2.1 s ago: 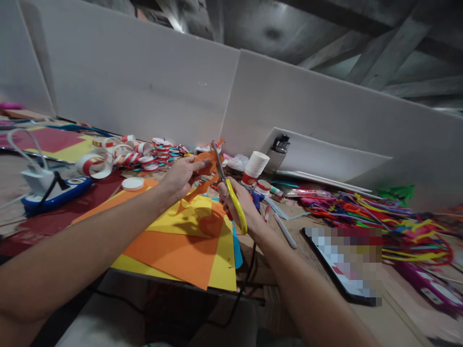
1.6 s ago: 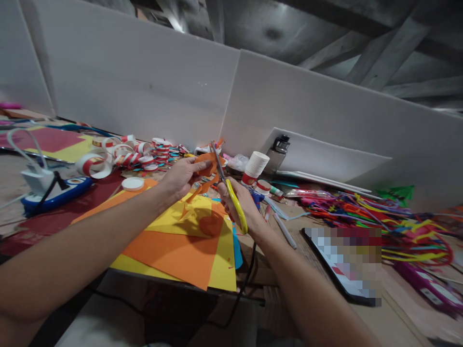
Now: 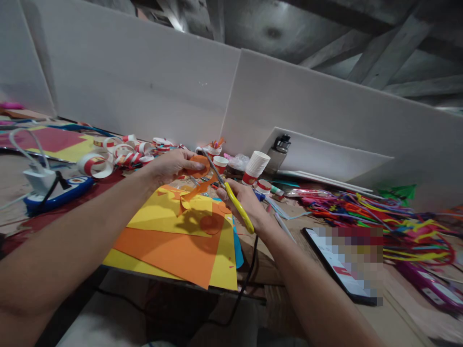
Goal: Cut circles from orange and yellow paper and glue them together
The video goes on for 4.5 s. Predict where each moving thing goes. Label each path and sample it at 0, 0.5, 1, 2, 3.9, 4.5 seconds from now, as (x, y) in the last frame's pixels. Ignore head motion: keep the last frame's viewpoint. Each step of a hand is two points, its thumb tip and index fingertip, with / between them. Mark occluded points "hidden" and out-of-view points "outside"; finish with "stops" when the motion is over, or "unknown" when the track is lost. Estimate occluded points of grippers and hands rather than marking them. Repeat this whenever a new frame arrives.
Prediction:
scissors with yellow and red handles: (228, 190) (226, 191) (227, 191) (186, 239) stops
orange paper circle: (200, 165) (194, 166) (184, 150) (182, 148) (168, 139) (168, 140)
orange paper offcuts: (196, 191) (194, 189) (207, 201) (214, 200) hidden hidden
left hand: (205, 167)/(204, 162) (202, 171)/(198, 165) (189, 149)/(186, 148) (187, 146)/(184, 146) (173, 136)/(166, 138) (173, 137)/(168, 137)
right hand: (215, 191)/(223, 199) (211, 193)/(218, 200) (212, 192)/(219, 199) (220, 214)/(205, 196) (162, 197)/(160, 198) (171, 189)/(166, 184)

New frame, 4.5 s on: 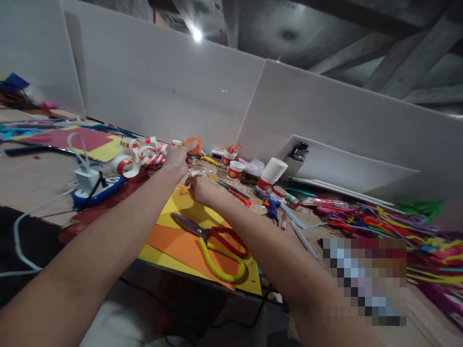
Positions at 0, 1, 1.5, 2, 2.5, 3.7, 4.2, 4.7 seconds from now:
orange paper circle: (193, 146) (196, 149) (208, 153) (235, 183) (224, 194) (236, 189) (230, 190) (236, 191)
orange paper circle: hidden hidden hidden hidden (252, 215) (217, 217) stops
orange paper circle: hidden hidden hidden hidden (254, 193) (243, 216) (242, 213) (246, 192)
left hand: (198, 143)/(193, 143) (200, 145)/(197, 145) (215, 151)/(210, 150) (246, 185)/(238, 185) (231, 195)/(224, 194) (243, 190)/(233, 193) (236, 190)/(232, 192) (236, 188)/(234, 189)
right hand: (192, 192)/(186, 186) (191, 195)/(185, 196) (212, 203)/(208, 203) (237, 185)/(241, 191) (255, 191)/(256, 196) (243, 193)/(244, 199) (245, 221)/(245, 206) (244, 191)/(251, 195)

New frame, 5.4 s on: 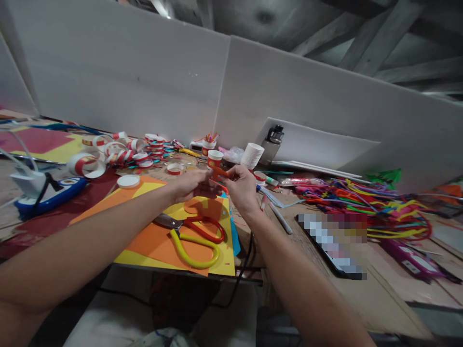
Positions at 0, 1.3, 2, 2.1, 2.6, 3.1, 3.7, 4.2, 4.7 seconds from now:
orange paper circle: (216, 174) (217, 174) (210, 177) (211, 177) (214, 177) (213, 179) (193, 160) stops
left hand: (217, 170)/(218, 179) (214, 172)/(214, 174) (208, 168)/(205, 170) (212, 168)/(209, 171) (215, 179)/(214, 175) (216, 169)/(215, 176) (193, 158)/(192, 157) stops
right hand: (222, 176)/(224, 179) (220, 174)/(222, 178) (216, 179)/(221, 183) (215, 180)/(220, 184) (222, 169)/(221, 177) (217, 174)/(218, 182) (206, 216)/(207, 211) (213, 208)/(217, 204) (196, 207)/(193, 199)

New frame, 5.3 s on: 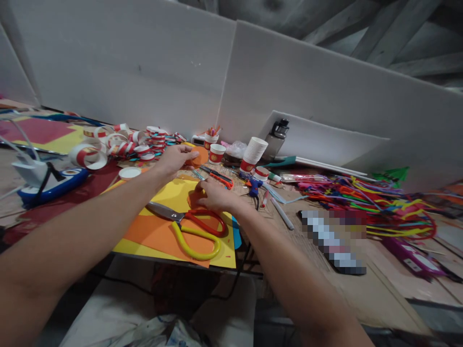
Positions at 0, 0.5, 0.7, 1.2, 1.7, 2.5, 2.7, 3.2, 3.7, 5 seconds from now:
blue hot glue gun: (254, 186) (254, 186) (255, 182) (257, 178) (261, 174) (235, 155) (231, 159) (232, 158) hidden (227, 157)
orange paper circle: (200, 156) (203, 164) (208, 168) (207, 172) (209, 172) (201, 162) (203, 163) (206, 164) stops
left hand: (199, 153)/(198, 154) (207, 162)/(203, 162) (212, 166)/(205, 167) (209, 170)/(206, 169) (212, 171)/(206, 170) (200, 160)/(200, 161) (205, 161)/(203, 162) (208, 165)/(207, 160) (208, 167)/(209, 160) (211, 167)/(211, 157)
right hand: (198, 201)/(195, 191) (203, 196)/(208, 191) (241, 173)/(245, 177) (250, 184)/(253, 183) (258, 184)/(260, 182) (231, 165)/(229, 165) (225, 170)/(225, 166) (227, 169)/(227, 162) unknown

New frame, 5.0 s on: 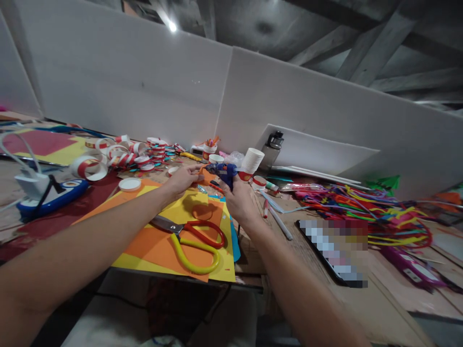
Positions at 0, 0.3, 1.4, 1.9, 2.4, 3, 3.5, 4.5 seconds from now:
orange paper circle: (207, 176) (205, 172) (202, 166) (202, 166) (202, 163) (203, 165) (205, 168) (207, 171)
left hand: (210, 178)/(209, 168) (209, 176)/(210, 167) (202, 171)/(204, 161) (202, 170)/(204, 161) (202, 168)/(203, 161) (205, 169)/(207, 164) (208, 173)/(211, 169) (207, 174)/(211, 170)

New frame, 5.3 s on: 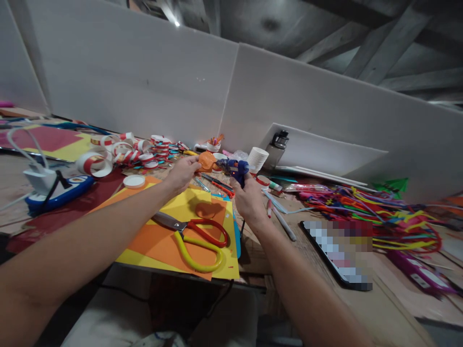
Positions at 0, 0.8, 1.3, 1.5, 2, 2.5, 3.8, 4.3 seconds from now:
blue hot glue gun: (238, 169) (231, 170) (234, 168) (240, 167) (237, 168) (235, 170) (237, 168) (257, 177)
right hand: (232, 177)/(231, 173) (226, 178)/(225, 172) (229, 176)/(229, 170) (232, 174)/(232, 170) (229, 176)/(228, 169) (228, 178)/(228, 172) (229, 177)/(230, 172) (251, 178)/(249, 181)

